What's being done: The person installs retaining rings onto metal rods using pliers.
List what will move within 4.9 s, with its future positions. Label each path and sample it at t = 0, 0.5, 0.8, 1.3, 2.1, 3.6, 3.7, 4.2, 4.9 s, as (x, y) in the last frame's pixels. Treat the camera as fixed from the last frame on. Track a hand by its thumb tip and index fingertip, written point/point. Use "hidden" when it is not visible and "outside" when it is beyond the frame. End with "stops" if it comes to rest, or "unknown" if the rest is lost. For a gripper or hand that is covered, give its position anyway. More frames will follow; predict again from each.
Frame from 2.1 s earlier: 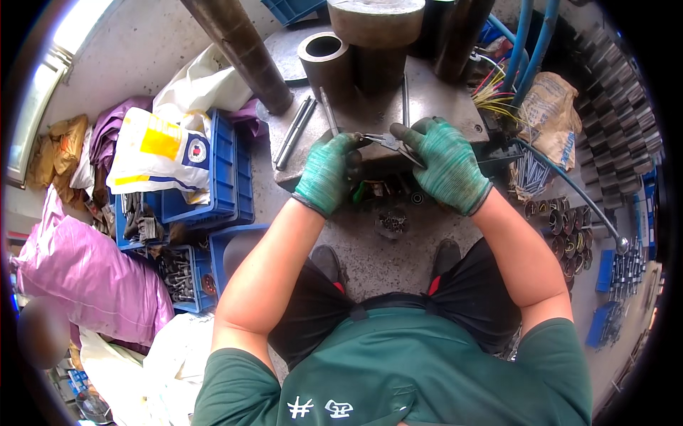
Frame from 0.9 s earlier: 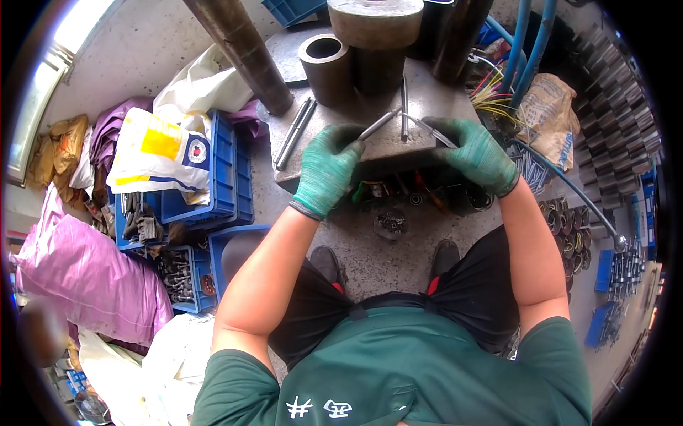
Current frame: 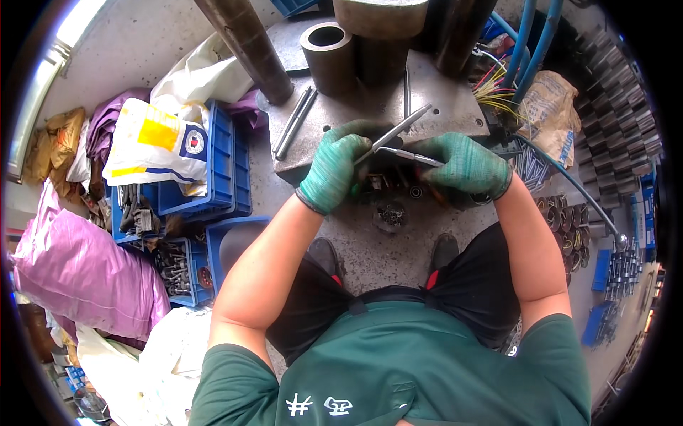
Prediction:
metal snap ring pliers: (408, 155) (405, 155) (404, 147) (436, 111) (458, 108) (406, 132) (420, 119) (423, 136) (413, 152)
steel rod: (393, 133) (390, 129) (363, 110) (364, 113) (376, 156) (346, 111) (358, 108) (382, 129) (381, 146)
left hand: (363, 145)/(383, 131) (364, 144)/(389, 125) (344, 118)/(363, 102) (359, 120)/(351, 105) (373, 157)/(370, 140) (363, 128)/(365, 129) (361, 127)/(363, 119) (368, 141)/(371, 123) (370, 144)/(388, 139)
right hand: (429, 180)/(406, 158) (425, 181)/(405, 155) (420, 181)/(397, 163) (427, 142)/(418, 119) (448, 125)/(439, 109) (424, 147)/(410, 122) (432, 141)/(422, 112) (434, 154)/(422, 128) (435, 173)/(412, 147)

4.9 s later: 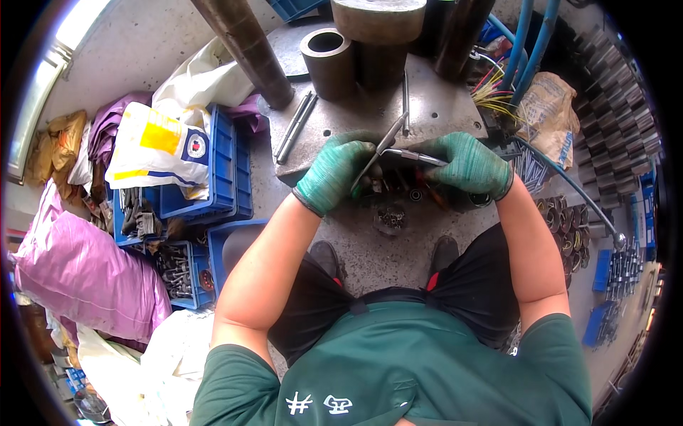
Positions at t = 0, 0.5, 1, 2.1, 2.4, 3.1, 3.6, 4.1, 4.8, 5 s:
metal snap ring pliers: (412, 155) (411, 152) (413, 114) (419, 131) (455, 120) (450, 120) (440, 128) (428, 119) (403, 109) (433, 105)
steel rod: (380, 150) (368, 146) (296, 106) (286, 122) stops
steel rod: (406, 101) (406, 101) (406, 101) (343, 95) (378, 127) (379, 162) (371, 123) (351, 96) (353, 109) (355, 129)
left hand: (369, 148)/(387, 143) (362, 142)/(381, 137) (297, 120)/(294, 96) (361, 111)/(364, 102) (371, 133)/(370, 119) (378, 162)/(380, 152) (366, 126)/(361, 118) (372, 111)/(369, 105) (373, 120)/(374, 118) (369, 121)/(370, 120)
right hand: (433, 176)/(411, 151) (429, 183)/(403, 164) (415, 127)/(418, 116) (401, 152)/(397, 127) (437, 124)/(433, 114) (433, 128)/(428, 119) (423, 130)/(419, 121) (411, 126)/(408, 119) (405, 121)/(409, 111) (421, 99)/(423, 97)

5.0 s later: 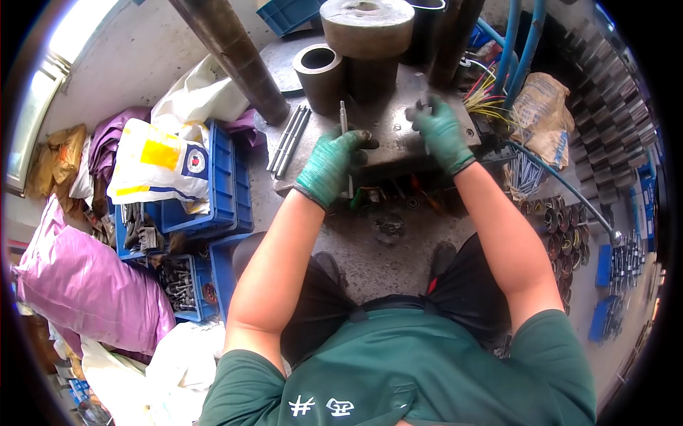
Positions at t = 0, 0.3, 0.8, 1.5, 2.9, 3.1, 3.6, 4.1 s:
metal snap ring pliers: (422, 115) (415, 128) (386, 143) (403, 126) (395, 163) (394, 161) (401, 144) (401, 161)
steel rod: (346, 144) (335, 148) (333, 150) (355, 124) (381, 138) (379, 137) (347, 121) (334, 118)
left hand: (359, 135)/(360, 134) (345, 131)/(350, 132) (347, 132)/(347, 134) (347, 135)/(353, 125) (357, 152)/(376, 133) (354, 150)/(374, 131) (325, 131)/(352, 118) (331, 131)/(343, 109)
right hand: (410, 109)/(412, 107) (411, 151)/(402, 114) (417, 155)/(384, 126) (410, 148)/(401, 118) (414, 185)/(389, 163) (409, 181)/(389, 156) (409, 156)/(402, 140) (408, 159)/(409, 153)

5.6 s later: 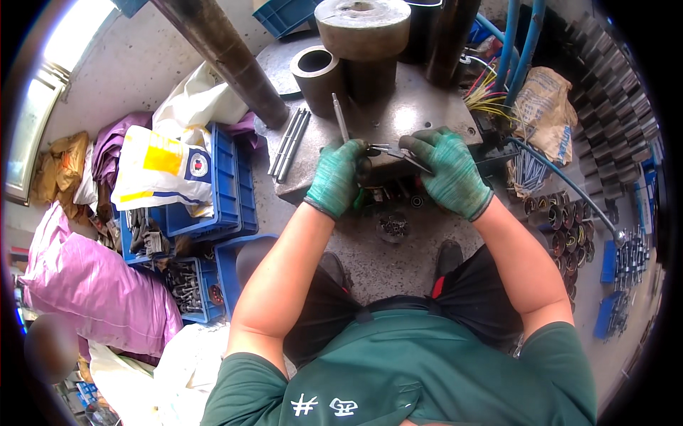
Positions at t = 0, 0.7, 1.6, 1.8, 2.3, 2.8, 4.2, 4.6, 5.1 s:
metal snap ring pliers: (400, 154) (424, 130) (415, 165) (414, 161) (451, 106) (440, 100) (450, 112) stops
steel rod: (343, 125) (377, 130) (386, 153) (381, 153) (299, 116) hidden hidden hidden hidden
small bunch of steel rods: (291, 145) (291, 145) (291, 145) (291, 145) (302, 124) (283, 146) (261, 296) (266, 316) hidden
left hand: (361, 143)/(363, 144) (363, 147)/(370, 130) (375, 155)/(380, 150) (372, 151)/(382, 149) (310, 134)/(299, 126) (294, 153)/(278, 144) (273, 297)/(265, 295) (226, 194)/(220, 187) (343, 135)/(334, 117)
right hand: (424, 166)/(406, 142) (433, 147)/(429, 123) (432, 177)/(415, 153) (428, 175)/(412, 147) (453, 123)/(451, 92) (444, 105)/(446, 84) (519, 202)/(516, 193) (508, 251)/(507, 244) (507, 210)/(505, 204)

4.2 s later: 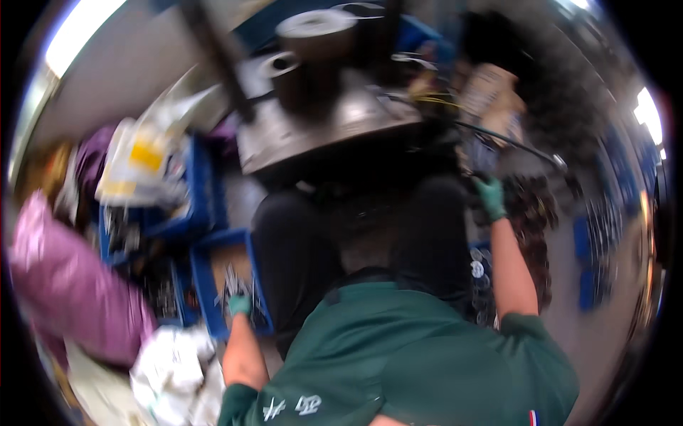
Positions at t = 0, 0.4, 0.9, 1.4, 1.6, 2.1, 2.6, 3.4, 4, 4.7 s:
left hand: (246, 295)/(238, 295) (203, 182)/(198, 177) (305, 124)/(298, 110) (309, 127)/(306, 112) (303, 129)/(301, 114) (305, 129)/(302, 116) (300, 128)/(297, 116) (294, 126)/(292, 117) (296, 130)/(296, 118) (307, 132)/(307, 119)
right hand: (471, 177)/(468, 170) (470, 228)/(469, 223) (465, 194)/(463, 189) (473, 165)/(478, 160) (467, 159)/(475, 154) (472, 159)/(479, 157) (463, 159)/(470, 161) (469, 163)/(469, 163) stops

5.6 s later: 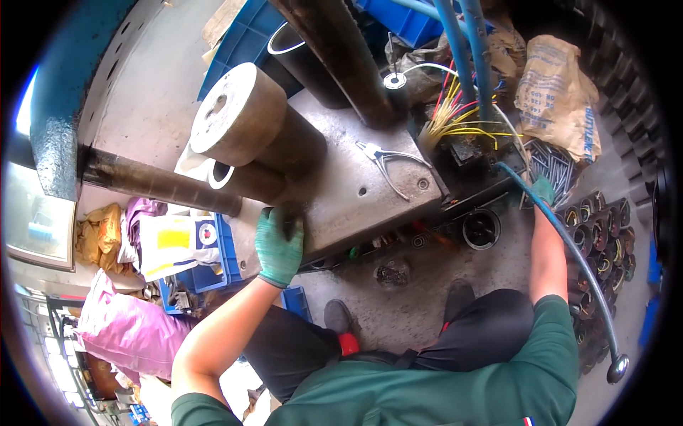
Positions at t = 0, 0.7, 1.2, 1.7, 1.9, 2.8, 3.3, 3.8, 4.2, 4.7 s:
metal snap ring pliers: (388, 163) (388, 163) (388, 163) (388, 163) (388, 163) (388, 163) (388, 163) (388, 163) (363, 149) (384, 150)
large bundle of steel rods: (540, 185) (558, 185) (515, 252) (356, 237) (341, 249) (351, 166) (362, 158) (359, 170) stops
steel rod: hidden hidden hidden (320, 223) (303, 216) (273, 188) (295, 188) (307, 198) (329, 241) (298, 224)
left hand: (298, 221)/(292, 207) (305, 216)/(293, 200) (298, 203)/(288, 188) (297, 210)/(311, 196) (298, 215)/(298, 193) (284, 204)/(262, 183) (292, 207)/(288, 192) (305, 216)/(297, 201) (327, 244)/(315, 235) (303, 231)/(300, 227)
right hand: (539, 183)/(538, 180) (547, 186)/(551, 184) (521, 278)/(524, 259) (342, 266)/(341, 250) (328, 279)/(324, 260) (332, 191)/(331, 178) (342, 172)/(346, 162) (353, 177)/(363, 151) (368, 155)/(374, 131) (391, 163)/(402, 138)

